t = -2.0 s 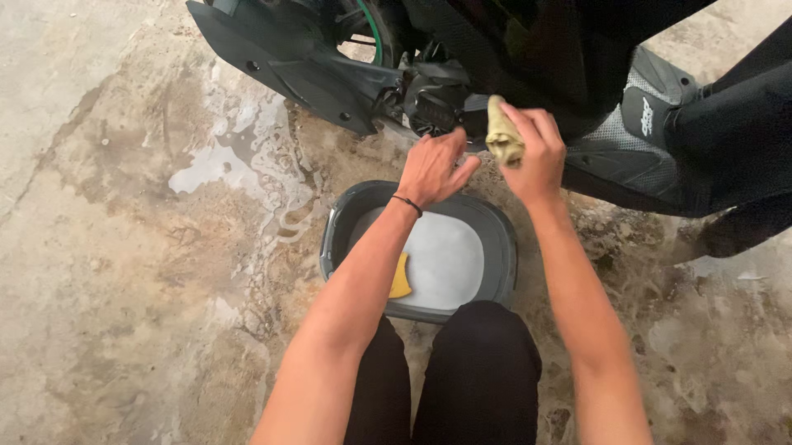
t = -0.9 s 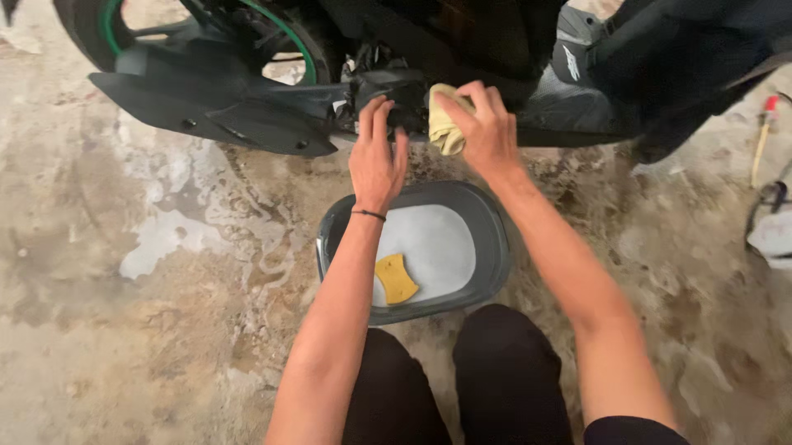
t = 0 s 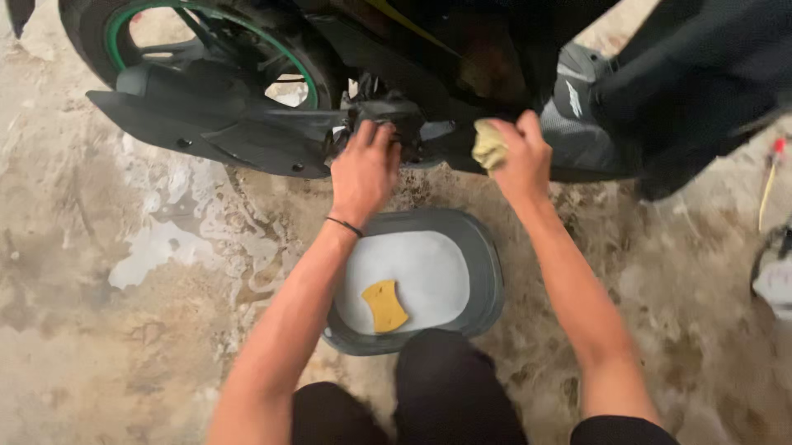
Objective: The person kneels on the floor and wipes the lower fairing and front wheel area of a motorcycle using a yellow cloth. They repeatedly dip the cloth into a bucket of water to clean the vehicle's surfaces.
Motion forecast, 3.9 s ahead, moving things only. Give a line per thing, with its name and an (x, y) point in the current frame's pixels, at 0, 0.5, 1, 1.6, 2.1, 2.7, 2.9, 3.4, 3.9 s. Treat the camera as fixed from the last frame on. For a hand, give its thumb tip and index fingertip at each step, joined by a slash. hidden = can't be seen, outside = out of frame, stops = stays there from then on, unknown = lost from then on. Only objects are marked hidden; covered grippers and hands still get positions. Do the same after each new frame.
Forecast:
yellow cloth: (490, 146) (448, 165) (464, 177) (465, 154) (483, 192) (466, 158) (471, 157) (473, 148) (508, 176)
black folding footpeg: hidden (425, 158) (419, 144) (414, 136) (403, 143) (401, 142) (406, 146) (412, 148) (417, 150)
left hand: (398, 146)/(391, 129) (404, 174)/(402, 147) (413, 156)/(396, 142) (426, 161)/(416, 145) (426, 164)/(419, 151) (412, 151)/(421, 143) (407, 147)/(420, 143) (409, 161)/(428, 147) (396, 152)/(425, 142)
right hand: (484, 154)/(486, 122) (444, 169)/(450, 134) (453, 179)/(460, 147) (460, 151)/(484, 142) (480, 186)/(498, 181) (456, 148)/(488, 150) (460, 147)/(491, 150) (460, 135)/(492, 136) (505, 164)/(531, 168)

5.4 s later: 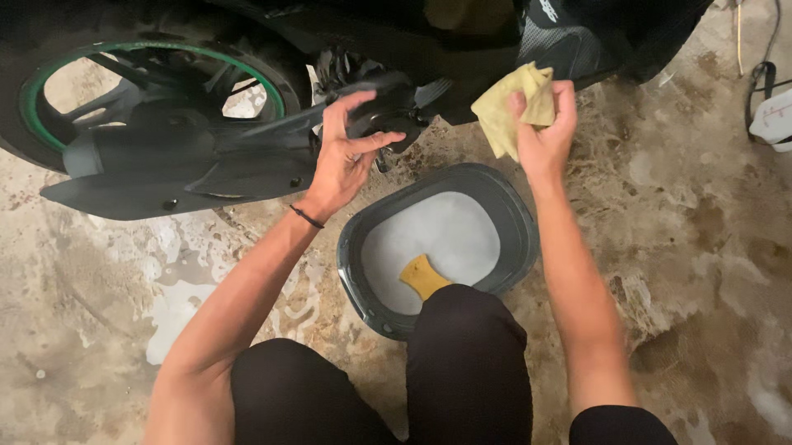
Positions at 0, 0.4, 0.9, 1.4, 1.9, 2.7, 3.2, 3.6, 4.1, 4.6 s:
yellow cloth: (512, 108) (490, 108) (472, 142) (494, 135) (497, 116) (531, 136) (500, 129) (493, 135) (466, 134) (425, 106)
black folding footpeg: (398, 131) (424, 142) stops
left hand: (378, 144)/(402, 134) (418, 192)/(429, 174) (440, 170)/(436, 89) (497, 159)/(489, 128) (468, 105)/(458, 96) (507, 178)/(503, 117) (495, 127)/(490, 108) (473, 121)/(489, 95) (464, 112)/(465, 96) (419, 98)/(395, 95)
right hand: (514, 94)/(532, 95) (491, 99)/(510, 96) (487, 138)/(488, 117) (517, 108)/(519, 95) (511, 151)/(524, 85) (546, 124)/(543, 131) (575, 110)/(557, 84) (506, 138)/(545, 83) (500, 131)/(492, 104) (427, 100)/(444, 85)

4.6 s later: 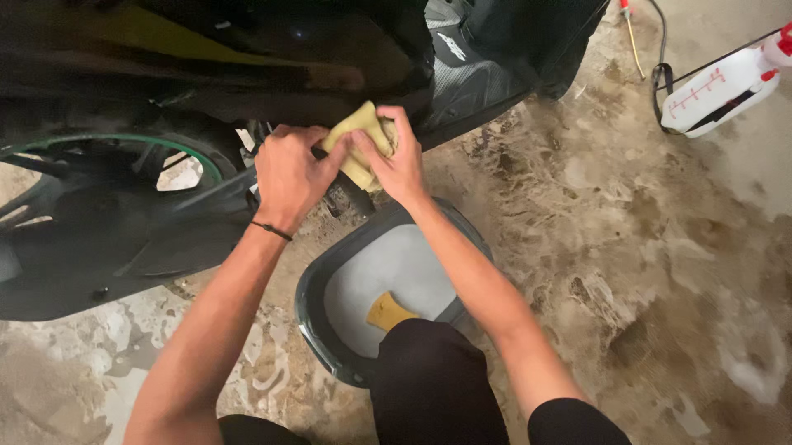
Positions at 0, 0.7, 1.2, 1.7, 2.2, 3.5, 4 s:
yellow cloth: (359, 143) (401, 158) (360, 146) (357, 158) (367, 148) (384, 147) (403, 136)
left hand: (349, 138)/(326, 138) (326, 132)/(315, 133) (305, 123)/(307, 112) (312, 128)/(311, 112) (328, 128)/(313, 107) (336, 148)/(316, 114) (329, 143)/(318, 120)
right hand: (360, 136)/(375, 120) (406, 147)/(411, 136) (349, 136)/(376, 125) (344, 153)/(369, 131) (354, 135)/(379, 119) (369, 133)/(397, 123) (391, 120)/(415, 113)

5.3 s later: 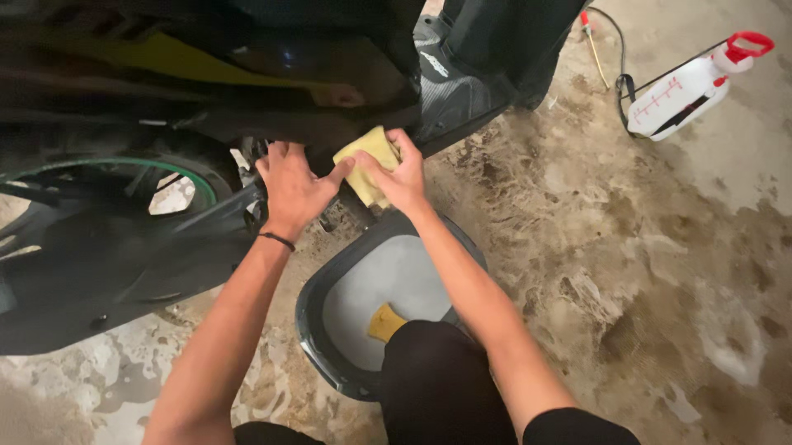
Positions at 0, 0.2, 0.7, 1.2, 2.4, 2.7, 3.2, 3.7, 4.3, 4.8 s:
yellow cloth: (368, 164) (368, 170) (363, 159) (365, 172) (423, 172) (389, 168) (425, 160) (418, 154) (412, 165) (441, 143)
left hand: (351, 166)/(311, 141) (356, 168)/(308, 132) (348, 164)/(302, 150) (350, 176)/(301, 144) (383, 205)/(302, 138) (375, 211)/(305, 140) (368, 216)/(304, 149) (348, 218)/(309, 149) (367, 204)/(366, 184) (362, 202)/(354, 199)
right hand: (356, 156)/(370, 146) (363, 160)/(376, 151) (355, 153)/(367, 141) (356, 161)/(368, 152) (416, 156)/(430, 148) (382, 162)/(395, 150) (423, 146)/(429, 145) (415, 141)/(427, 137) (409, 152)/(414, 148) (441, 131)/(448, 129)

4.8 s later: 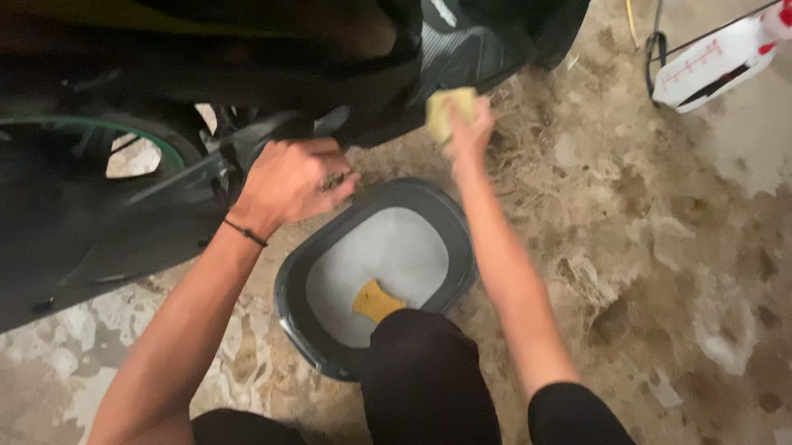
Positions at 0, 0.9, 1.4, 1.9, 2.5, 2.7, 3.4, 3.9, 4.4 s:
yellow cloth: (449, 114) (421, 130) (387, 157) (438, 131) (456, 116) (428, 125) (437, 137) (448, 118) (477, 84)
left hand: (351, 182)/(342, 178) (354, 176)/(337, 181) (360, 178)/(340, 191) (364, 175)/(338, 191) (350, 178)/(341, 176) (362, 188)/(357, 172) (368, 179)/(391, 146) (379, 156)/(391, 111) (370, 148)/(384, 111)
right hand: (450, 100)/(458, 99) (419, 116)/(428, 110) (383, 145)/(390, 141) (442, 112)/(445, 115) (456, 100)/(460, 101) (426, 112)/(433, 112) (439, 123)/(450, 123) (451, 103)/(456, 101) (479, 65)/(481, 72)

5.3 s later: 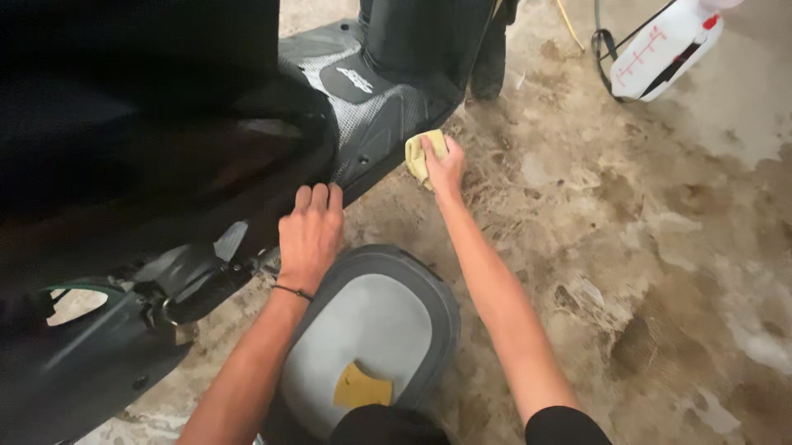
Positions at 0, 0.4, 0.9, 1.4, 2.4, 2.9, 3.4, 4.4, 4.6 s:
yellow cloth: (423, 155) (448, 141) (435, 139) (371, 182) (253, 260) (245, 253) (176, 250) (20, 266) outside
left hand: (329, 212)/(331, 194) (333, 211)/(336, 186) (332, 216)/(335, 181) (338, 224)/(326, 222) (218, 286)/(197, 276) (216, 278)/(195, 271) (167, 253)/(154, 257) outside/(0, 240) outside
right hand: (424, 137)/(434, 140) (451, 126)/(455, 128) (437, 123)/(440, 123) (370, 169)/(378, 166) (238, 248)/(249, 243) (229, 236)/(238, 224) (144, 250)/(147, 231) (71, 276)/outside (72, 266)/outside

